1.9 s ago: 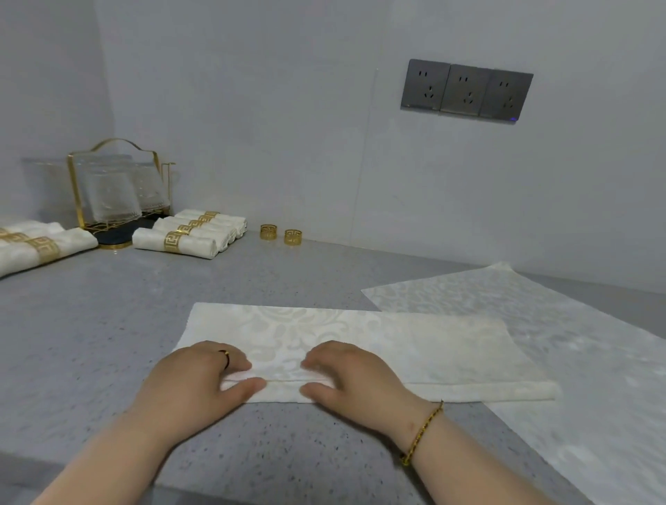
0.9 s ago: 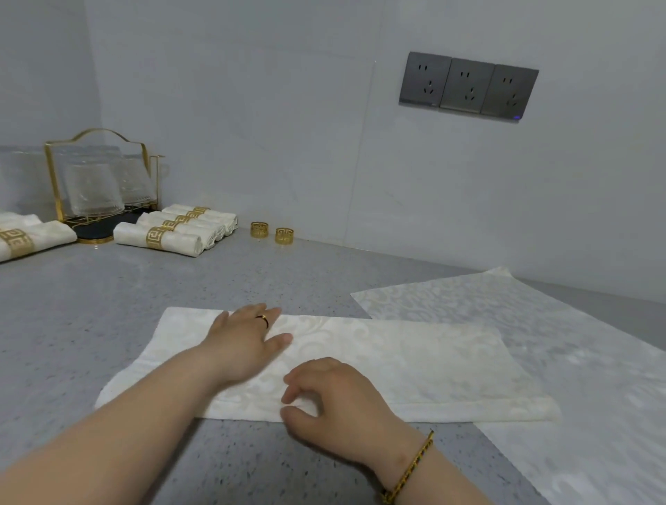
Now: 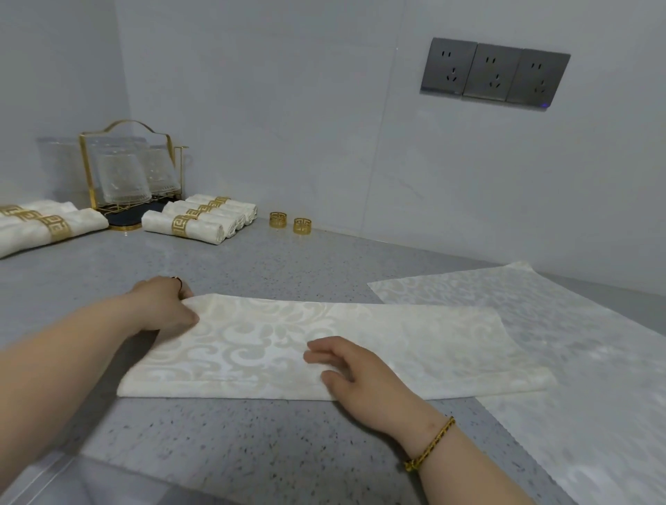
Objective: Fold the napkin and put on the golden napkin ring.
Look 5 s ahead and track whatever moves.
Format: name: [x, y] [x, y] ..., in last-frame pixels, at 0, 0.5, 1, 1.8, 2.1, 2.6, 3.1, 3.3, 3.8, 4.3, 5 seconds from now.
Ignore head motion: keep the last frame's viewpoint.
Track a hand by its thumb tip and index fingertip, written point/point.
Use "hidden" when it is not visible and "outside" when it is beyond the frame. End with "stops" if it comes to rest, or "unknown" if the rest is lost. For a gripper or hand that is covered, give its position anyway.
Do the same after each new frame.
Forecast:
cream patterned napkin: [338, 333] [335, 334] [322, 368] [389, 352] [422, 373] [436, 375] [396, 368] [352, 357] [340, 355] [350, 350] [351, 349]
left hand: [197, 314]/[191, 305] [175, 358]/[173, 309] [174, 280]/[170, 252] [326, 420]/[328, 337] [334, 416]/[345, 366] [400, 417]/[385, 414] [283, 388]/[306, 388] [268, 308]/[290, 314] [292, 295]/[305, 291] [338, 446]/[366, 388] [344, 389]/[326, 409]
right hand: [319, 366]/[299, 343] [317, 370]/[301, 330] [256, 355]/[260, 330] [436, 319]/[418, 299] [509, 361]/[490, 342] [522, 375]/[512, 356] [490, 374]/[485, 377] [458, 363]/[480, 382] [375, 341]/[391, 334] [405, 359]/[402, 343] [405, 350]/[399, 335]

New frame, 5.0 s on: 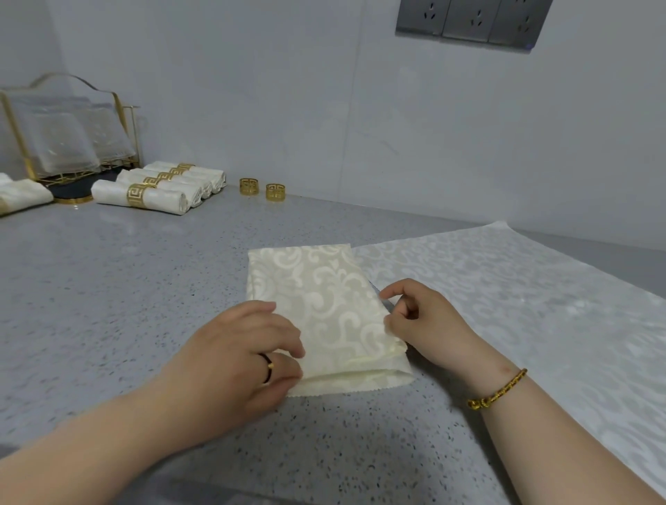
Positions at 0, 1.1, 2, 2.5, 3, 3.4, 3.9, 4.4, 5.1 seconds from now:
cream patterned napkin: [323, 314] [305, 317] [305, 300] [309, 298] [309, 292] [305, 287] [304, 287] [309, 303] [314, 297]
left hand: [310, 357]/[297, 378] [221, 383]/[244, 367] [248, 291]/[252, 291] [280, 338]/[300, 310] [265, 336]/[287, 333] [253, 315]/[278, 304] [248, 313]/[265, 302] [267, 286]/[276, 290] [276, 327]/[275, 295]
right hand: [381, 312]/[374, 297] [357, 375]/[336, 351] [357, 306]/[359, 309] [361, 304]/[362, 306] [351, 345]/[344, 319] [374, 317]/[361, 317] [362, 317]/[353, 314] [365, 302]/[357, 296] [364, 307]/[361, 306]

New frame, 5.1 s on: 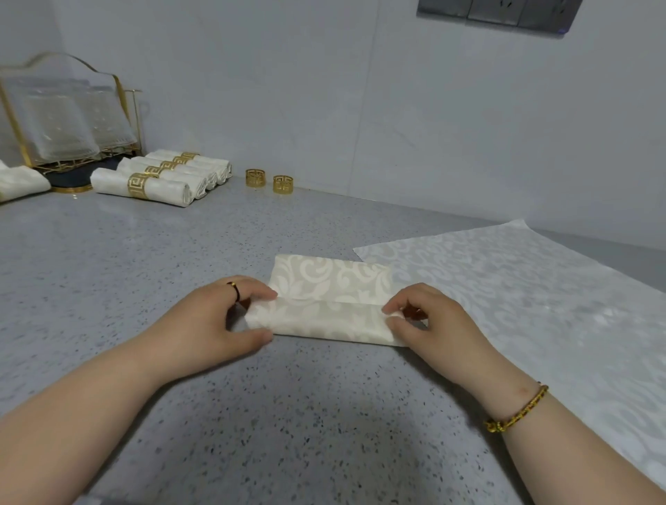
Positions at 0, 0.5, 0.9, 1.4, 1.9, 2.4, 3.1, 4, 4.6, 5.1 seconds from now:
cream patterned napkin: [328, 303] [333, 300] [337, 313] [341, 306] [346, 302] [336, 317] [345, 323] [350, 326] [329, 318] [204, 274]
left hand: [287, 336]/[286, 300] [275, 321]/[293, 304] [286, 292]/[280, 296] [295, 321]/[285, 278] [299, 300]/[309, 272] [269, 308]/[303, 285] [352, 342]/[357, 337] [366, 317]/[358, 331] [401, 326]/[394, 300] [274, 258]/[267, 244]
right hand: [382, 315]/[380, 314] [394, 320]/[386, 320] [389, 305]/[393, 296] [400, 298]/[402, 289] [392, 325]/[386, 287] [388, 314]/[392, 325] [375, 315]/[385, 301] [387, 324]/[381, 321] [390, 321]/[399, 311] [397, 304]/[382, 296]

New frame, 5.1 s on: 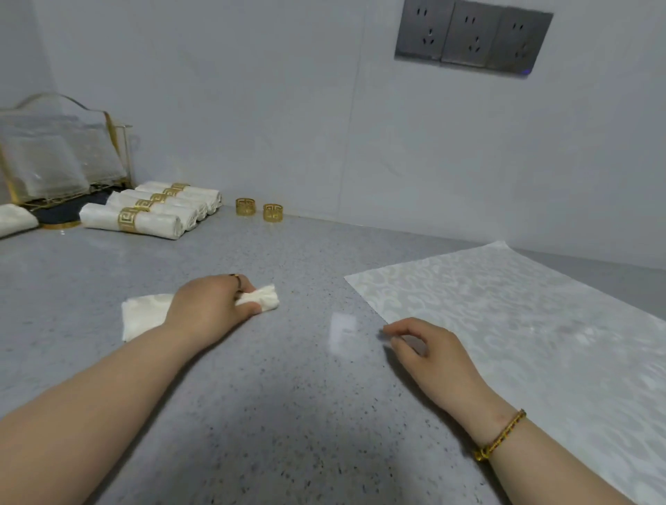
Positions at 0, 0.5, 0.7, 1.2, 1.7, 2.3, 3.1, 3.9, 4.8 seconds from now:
cream patterned napkin: [198, 310] [136, 299] [132, 295] [132, 287] [148, 292] [249, 322] [222, 338] [290, 332] [271, 334]
golden napkin ring: [273, 212] [273, 212] [273, 212] [268, 213] [284, 278] [312, 303] [290, 333] [267, 335] [287, 334]
left hand: [267, 291]/[260, 277] [218, 275]/[213, 269] [220, 272]/[208, 274] [204, 277]/[204, 280] [233, 274]/[219, 270] [297, 325]/[296, 308] [319, 355]/[322, 285] [292, 353]/[301, 301] [277, 358]/[277, 310]
right hand: [389, 333]/[375, 325] [297, 247]/[296, 238] [277, 226]/[277, 215] [273, 215]/[274, 213] [275, 287]/[295, 273] [300, 320]/[314, 285] [295, 319]/[290, 311] [334, 305]/[332, 315] [280, 355]/[282, 308]

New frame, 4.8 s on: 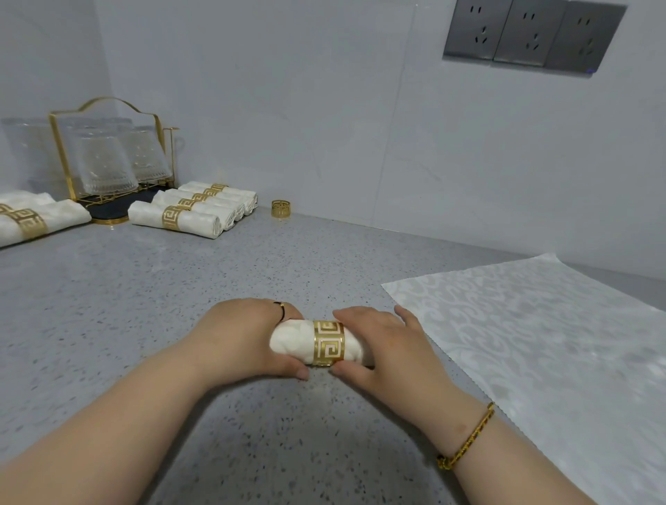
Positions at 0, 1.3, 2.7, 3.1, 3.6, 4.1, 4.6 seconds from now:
cream patterned napkin: [310, 342] [188, 243] [149, 223] [161, 228] stops
white patterned napkin: [567, 349] [567, 349] [567, 349] [567, 349] [619, 377] [528, 379] [470, 352]
golden napkin ring: [328, 343] [199, 246] [154, 224] stops
left hand: [315, 367]/[316, 316] [103, 267]/[118, 260] [105, 267]/[116, 257] [103, 290]/[111, 287] [178, 322]/[188, 317] [367, 408]/[370, 324] [301, 381]/[325, 340]
right hand: [321, 366]/[322, 315] [178, 252]/[199, 236] [144, 230]/[165, 202] [331, 303]/[356, 284] [464, 343]/[459, 354] [384, 420]/[374, 377] [519, 485]/[472, 438]

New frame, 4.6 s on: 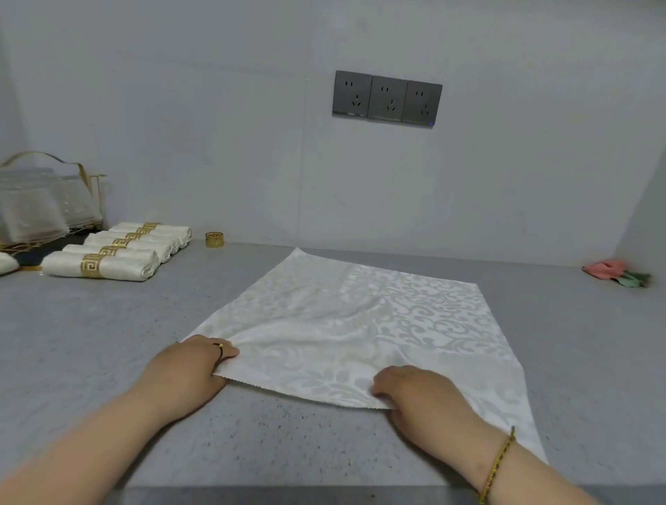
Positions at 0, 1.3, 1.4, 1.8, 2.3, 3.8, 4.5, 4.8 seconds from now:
white patterned napkin: [380, 333] [326, 328] [324, 328] [324, 329] [332, 320] [303, 326] [336, 330] [335, 334]
left hand: [239, 359]/[256, 329] [216, 300]/[203, 309] [214, 298]/[207, 305] [237, 278]/[230, 271] [302, 336]/[317, 315] [267, 319]/[280, 300] [236, 333]/[253, 312] [248, 328]/[267, 318]
right hand: [384, 388]/[360, 372] [430, 303]/[426, 311] [429, 300]/[425, 308] [417, 298]/[423, 280] [331, 323]/[330, 295] [343, 237]/[341, 239] [346, 338]/[345, 343] [357, 335]/[358, 335]

